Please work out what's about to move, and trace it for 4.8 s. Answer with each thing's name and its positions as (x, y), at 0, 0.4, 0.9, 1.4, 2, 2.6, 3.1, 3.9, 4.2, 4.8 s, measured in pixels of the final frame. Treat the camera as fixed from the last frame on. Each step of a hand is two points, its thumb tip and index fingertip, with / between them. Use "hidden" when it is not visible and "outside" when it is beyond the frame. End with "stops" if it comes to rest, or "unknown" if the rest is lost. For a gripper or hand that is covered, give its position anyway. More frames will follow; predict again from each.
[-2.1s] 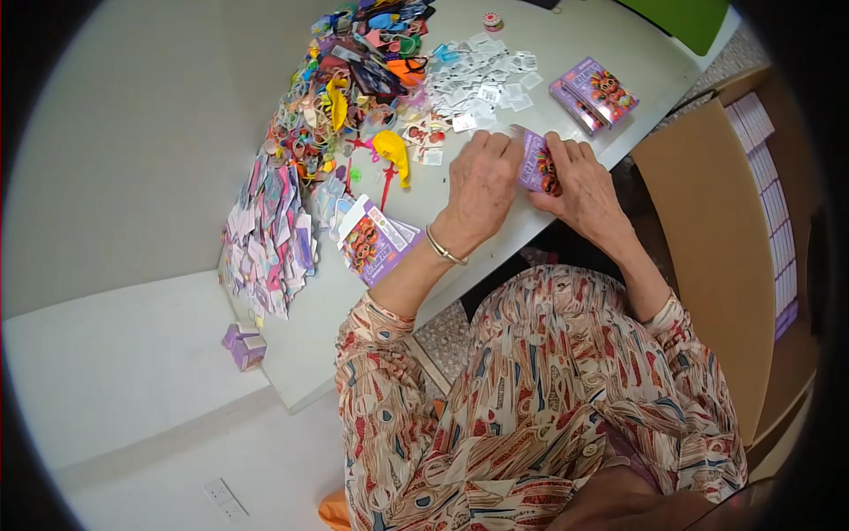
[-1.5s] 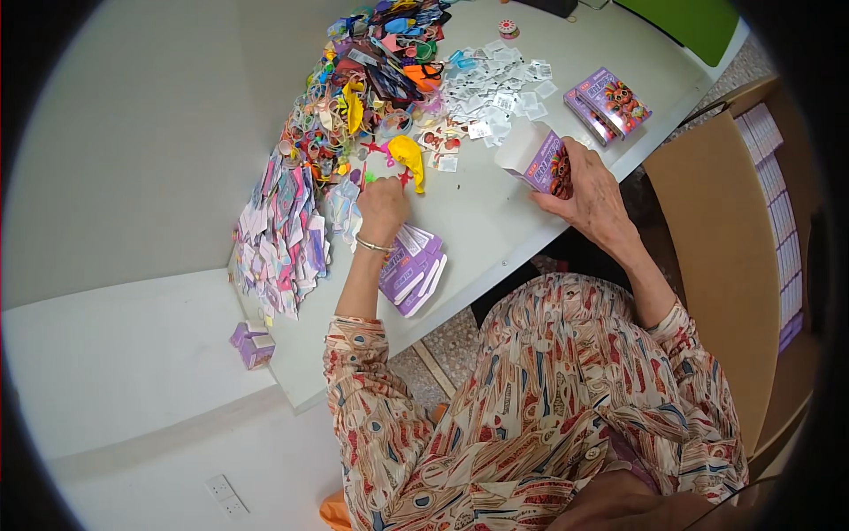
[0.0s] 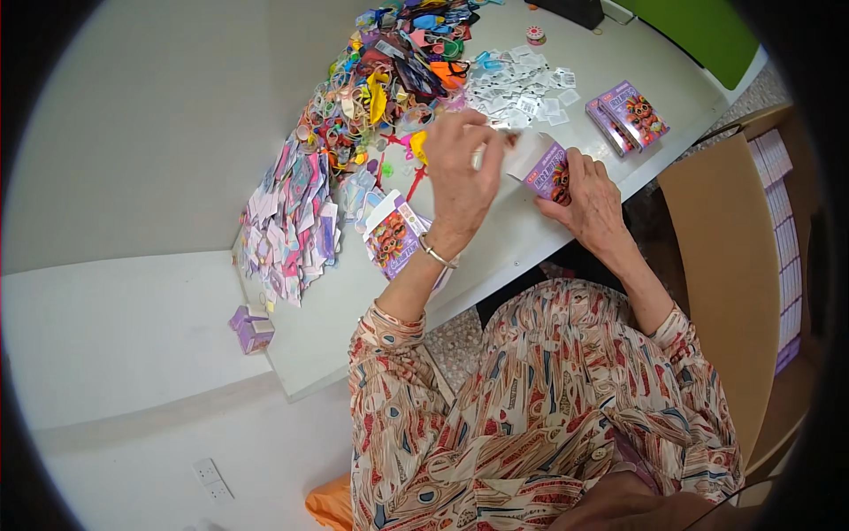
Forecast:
yellow balloon: (419, 145) (419, 145) (419, 145) (419, 145) (419, 145) (419, 145) (421, 146) (535, 157) (542, 150) (532, 160)
red toy sword: (417, 181) (417, 181) (417, 181) (417, 181) (417, 181) (417, 181) (417, 181) (417, 181) (417, 181) (423, 158)
pale iridescent card: (357, 194) (357, 194) (375, 159) (395, 124) (503, 149) (520, 161) hidden hidden hidden hidden
left hand: (501, 142)/(498, 142) (444, 144)/(444, 141) (376, 172)/(359, 183) (354, 129)/(362, 137) (466, 154)/(466, 151) (492, 182)/(498, 166) (416, 153)/(410, 144) (517, 161)/(522, 149) (525, 172)/(541, 158) (419, 167)/(414, 165)

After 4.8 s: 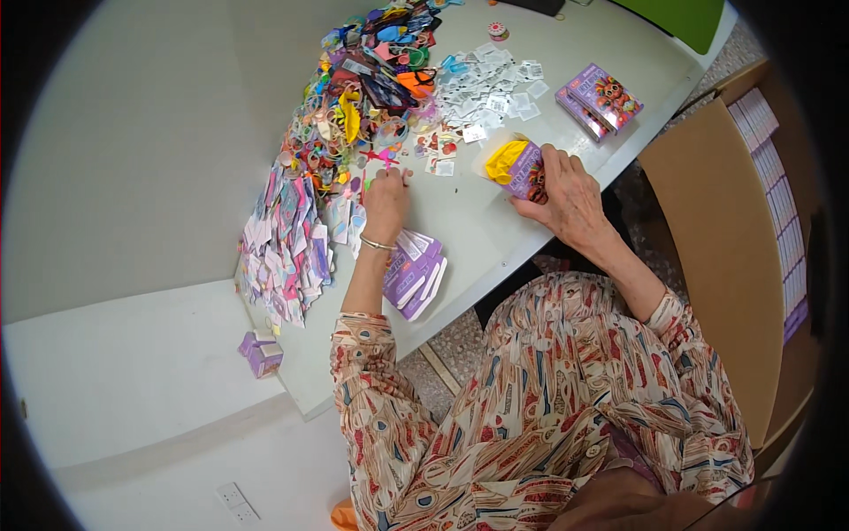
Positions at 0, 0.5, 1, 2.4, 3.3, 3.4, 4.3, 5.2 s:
purple cartoon box: (528, 174) (527, 172) (523, 172) (533, 166) (543, 168) (544, 170) (537, 179) (544, 182)
red toy sword: (400, 171) (401, 149) (468, 137) hidden hidden hidden hidden hidden
left hand: (400, 180)/(395, 178) (393, 151)/(382, 137) (451, 143)/(449, 133) (516, 181)/(492, 143) (537, 195)/(539, 169) (531, 186)/(525, 158) (513, 168)/(516, 150) (533, 193)/(521, 151)
right hand: (522, 203)/(545, 154) (521, 203)/(546, 156) (521, 202)/(544, 160) (527, 195)/(551, 128) (534, 203)/(554, 136) (531, 201)/(552, 135) (534, 206)/(542, 142) (540, 205)/(539, 150)

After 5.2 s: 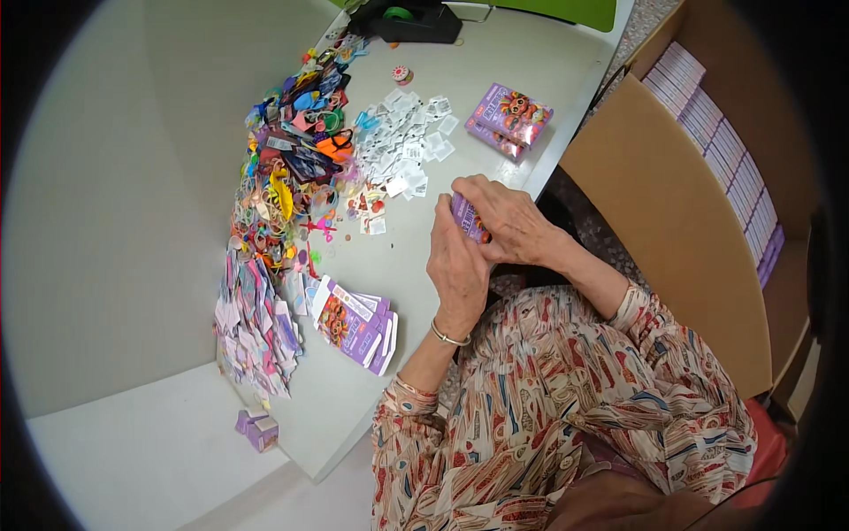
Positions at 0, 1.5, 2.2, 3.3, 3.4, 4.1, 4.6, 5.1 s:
purple cartoon box: (468, 218) (510, 115) stops
purple cartoon box: (345, 324) (346, 294) (427, 233) (466, 250) (463, 252) (467, 254) (448, 236) (466, 201)
left hand: (463, 229)/(440, 193) (333, 263)/(328, 266) (410, 246)/(384, 217) (441, 254)/(423, 223) (432, 252)/(419, 225) (434, 257)/(432, 235) (413, 244)/(412, 226) (379, 224)/(362, 216)
right hand: (475, 237)/(460, 185) (387, 319)/(374, 239) (437, 261)/(438, 214) (472, 276)/(464, 239) (472, 277)/(464, 240) (474, 283)/(468, 247) (478, 259)/(451, 182) (479, 229)/(474, 161)

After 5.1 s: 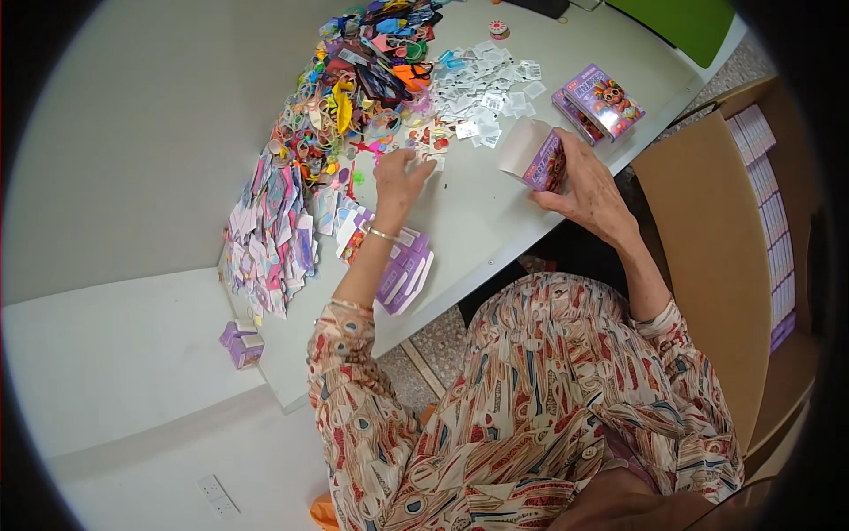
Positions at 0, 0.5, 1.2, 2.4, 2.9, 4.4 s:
purple cartoon box: (544, 163) (532, 170) (542, 171) (520, 176) (525, 175) (500, 183)
left hand: (434, 164)/(417, 152) (415, 159)/(405, 159) (461, 130)/(456, 130) (359, 172)/(351, 168) (367, 171)/(359, 164) (442, 185)/(437, 167)
right hand: (541, 196)/(554, 132) (535, 204)/(545, 142) (542, 205)/(558, 158) (533, 210)/(541, 156) (534, 209)/(543, 157) (493, 214)/(511, 152)

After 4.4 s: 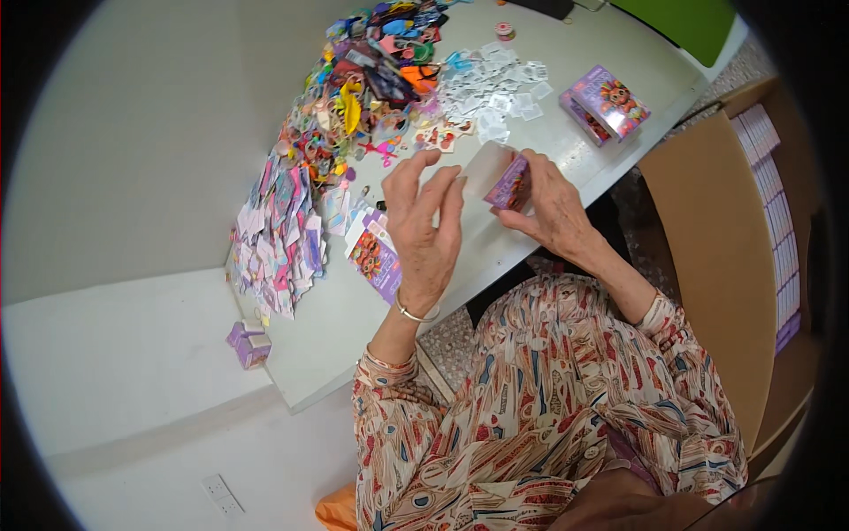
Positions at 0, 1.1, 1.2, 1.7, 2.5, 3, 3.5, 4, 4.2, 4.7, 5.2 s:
purple cartoon box: (511, 183) (505, 186) (511, 188) (513, 193) (515, 189) (515, 194) (519, 190) (520, 195) (522, 195) (535, 180) (602, 94)
pink patterned paper packet: hidden (300, 198) (308, 179) (476, 188) hidden hidden hidden hidden hidden hidden hidden
left hand: (453, 185)/(449, 167) (320, 205)/(316, 207) (313, 195)/(312, 193) (462, 201)/(439, 180) (497, 209)/(477, 182) (500, 210)/(493, 181) (513, 217)/(510, 191) (497, 197)/(492, 181) (504, 205)/(502, 180) (499, 210)/(477, 173) (457, 245)/(449, 223)
right hand: (503, 214)/(521, 153) (503, 213)/(517, 155) (506, 213)/(521, 157) (505, 217)/(523, 161) (509, 216)/(534, 145) (514, 217)/(520, 163) (516, 220)/(529, 157) (519, 222)/(526, 162) (515, 220)/(526, 161) (527, 204)/(548, 146) (598, 109)/(617, 66)

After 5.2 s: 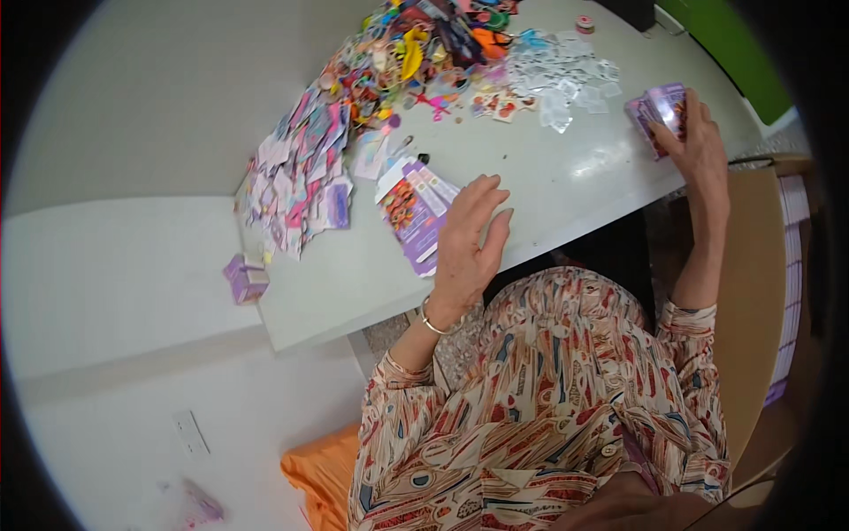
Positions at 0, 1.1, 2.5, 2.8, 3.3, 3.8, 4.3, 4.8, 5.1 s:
purple cartoon box: (667, 113) (682, 122) stops
purple cartoon box: (410, 216) (415, 207) (572, 172) (571, 191) (572, 205) (571, 198) (566, 209) (566, 214) (575, 216)
left hand: (501, 215)/(499, 191) (425, 220)/(397, 179) (540, 182)/(517, 136) (542, 197)/(540, 164) (553, 225)/(555, 159) (533, 203)/(527, 160) (517, 180)/(518, 165) (513, 206)/(520, 179) (519, 194)/(529, 179)
right hand: (660, 125)/(686, 92) (549, 214)/(559, 165) (552, 207)/(570, 167) (557, 219)/(555, 186) (564, 240)/(556, 202) (539, 229)/(546, 191) (534, 239)/(540, 195) (538, 242)/(540, 200) (556, 238)/(556, 206)

